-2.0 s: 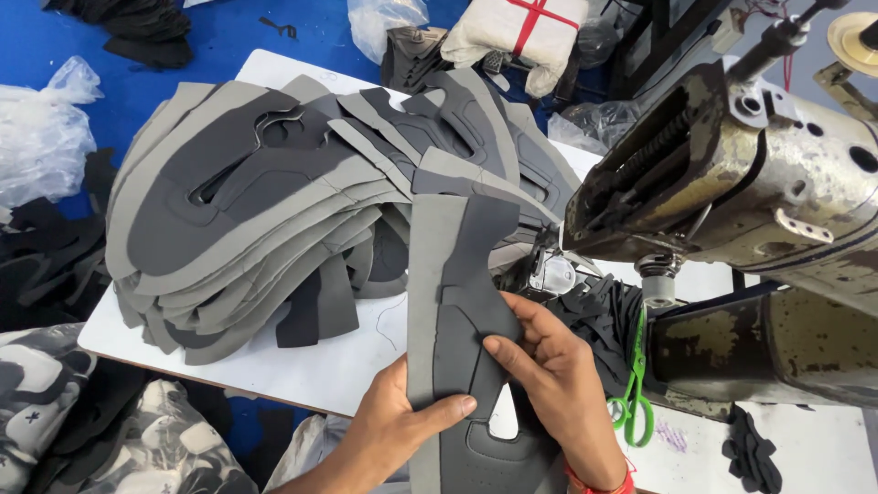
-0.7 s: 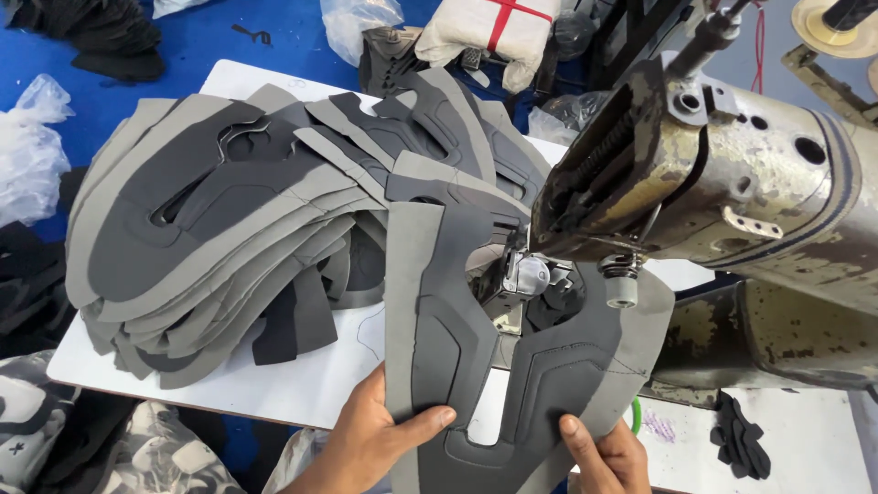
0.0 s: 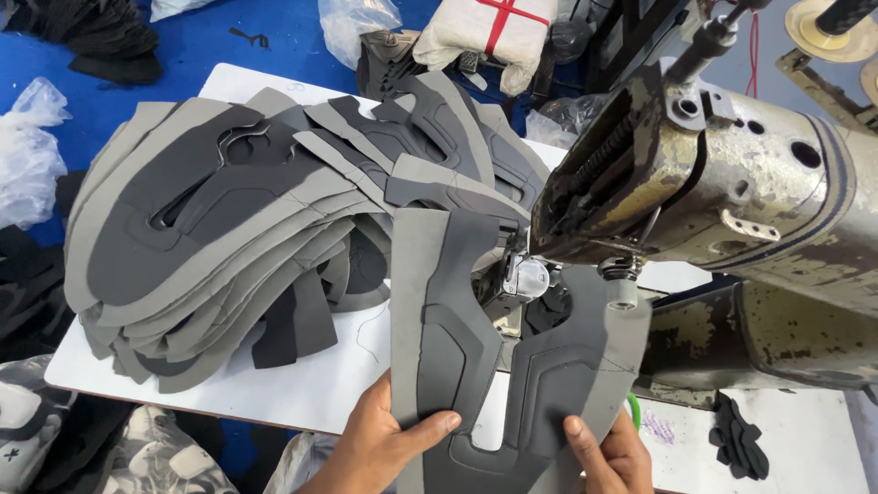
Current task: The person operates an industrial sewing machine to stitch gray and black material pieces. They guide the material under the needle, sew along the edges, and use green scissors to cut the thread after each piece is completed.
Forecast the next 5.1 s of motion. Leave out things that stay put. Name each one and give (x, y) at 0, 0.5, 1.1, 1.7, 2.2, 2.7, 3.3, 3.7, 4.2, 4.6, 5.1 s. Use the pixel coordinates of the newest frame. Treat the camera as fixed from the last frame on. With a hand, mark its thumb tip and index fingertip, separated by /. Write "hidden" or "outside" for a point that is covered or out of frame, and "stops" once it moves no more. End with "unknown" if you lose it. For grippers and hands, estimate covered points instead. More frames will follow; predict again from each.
gray and black shoe upper: (519, 381) (520, 380) (476, 378) (450, 375) (503, 399) (479, 382) (439, 314) (436, 292) (445, 300) (446, 306) (451, 294)
left hand: (451, 418)/(445, 368) (455, 417)/(447, 373) (460, 435)/(456, 381) (445, 450)/(443, 399) (484, 414)/(487, 397) (499, 367)/(494, 354) (479, 294)/(489, 285) (476, 281)/(491, 273) (490, 275)/(492, 272) (479, 284)/(501, 256) (485, 263)/(503, 240)
right hand: (570, 417)/(576, 383) (579, 411)/(588, 377) (569, 398)/(603, 360) (480, 381)/(481, 347) (518, 422)/(536, 399) (510, 407)/(526, 392) (477, 336)/(487, 335) (473, 319)/(479, 339) (496, 304)/(507, 314) (500, 303)/(523, 293) (506, 284)/(523, 276)

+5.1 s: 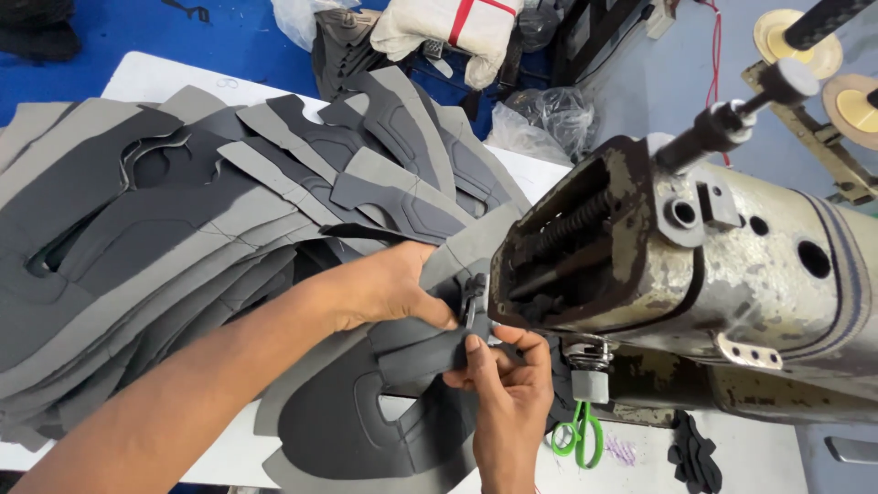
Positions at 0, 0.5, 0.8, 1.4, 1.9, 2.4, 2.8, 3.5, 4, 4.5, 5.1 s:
gray and black shoe upper: (412, 357) (451, 360) (472, 374) (485, 379) (494, 380) (491, 361) (493, 349) (477, 326) (477, 319) (457, 324) (457, 324)
gray and black shoe upper: (401, 206) (401, 206) (401, 206) (401, 206) (401, 206) (401, 206) (401, 206) (401, 206) (401, 206) (345, 195) (291, 218)
green thread snips: hidden hidden hidden hidden hidden hidden hidden hidden hidden (465, 462) (394, 379)
left hand: (452, 330)/(475, 294) (454, 324)/(455, 292) (462, 331)/(448, 293) (464, 391)/(465, 353) (461, 400)/(463, 364) (469, 368)/(470, 336) (464, 357)/(464, 321) (462, 340)/(469, 307) (454, 336)/(440, 292) (368, 233)/(366, 226) (334, 295)/(322, 267)
right hand: (475, 344)/(495, 331) (533, 376)/(565, 363) (576, 426)/(574, 409) (526, 460)/(595, 408) (522, 463)/(604, 429) (529, 434)/(628, 383) (526, 424)/(634, 385) (527, 444)/(534, 417) (506, 465)/(516, 424) (481, 462)/(466, 442) (410, 362)/(379, 359)

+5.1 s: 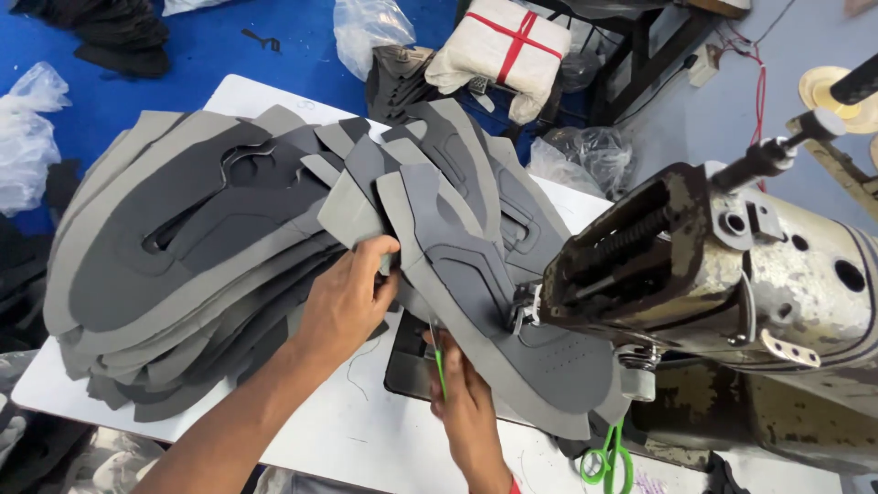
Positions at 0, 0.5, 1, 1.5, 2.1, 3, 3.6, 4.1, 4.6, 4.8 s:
gray and black shoe upper: (497, 309) (497, 309) (497, 309) (484, 322) (486, 331) (511, 345) (525, 340) (529, 310) stops
gray and black shoe upper: (368, 203) (358, 200) (393, 149) (440, 194) stops
green thread snips: (439, 360) (400, 296) (388, 387) (573, 395) (573, 366) (576, 435) (598, 404) (604, 374) (563, 390) (585, 379)
left hand: (395, 275)/(390, 247) (384, 282)/(386, 251) (365, 206)/(362, 143) (487, 313)/(485, 264) (497, 325)/(498, 289) (484, 401)/(481, 341) (498, 369)/(488, 317) (509, 335)/(509, 282) (503, 321)/(501, 276) (500, 356)/(492, 297)
right hand: (455, 344)/(425, 341) (408, 304)/(397, 331) (357, 411)/(399, 402) (538, 379)/(558, 345) (540, 350)/(551, 328) (538, 432)/(565, 393) (563, 399)/(584, 365) (572, 366)/(579, 359) (531, 384)/(558, 350) (558, 373)/(562, 348)

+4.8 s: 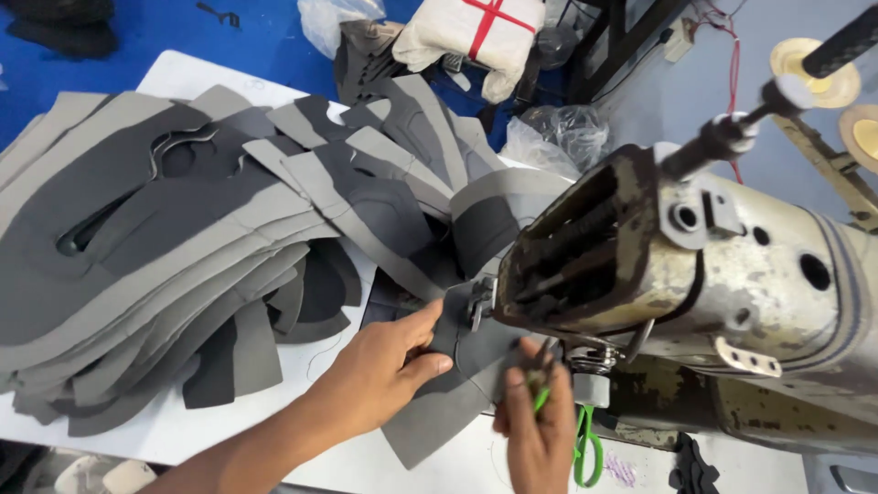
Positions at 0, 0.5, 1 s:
green thread snips: (540, 381) (552, 350) (546, 380)
left hand: (447, 363)/(441, 299) (447, 340)/(449, 275) (453, 293)/(492, 281)
right hand: (513, 376)/(519, 349) (520, 340)/(511, 339) (513, 363)/(517, 344)

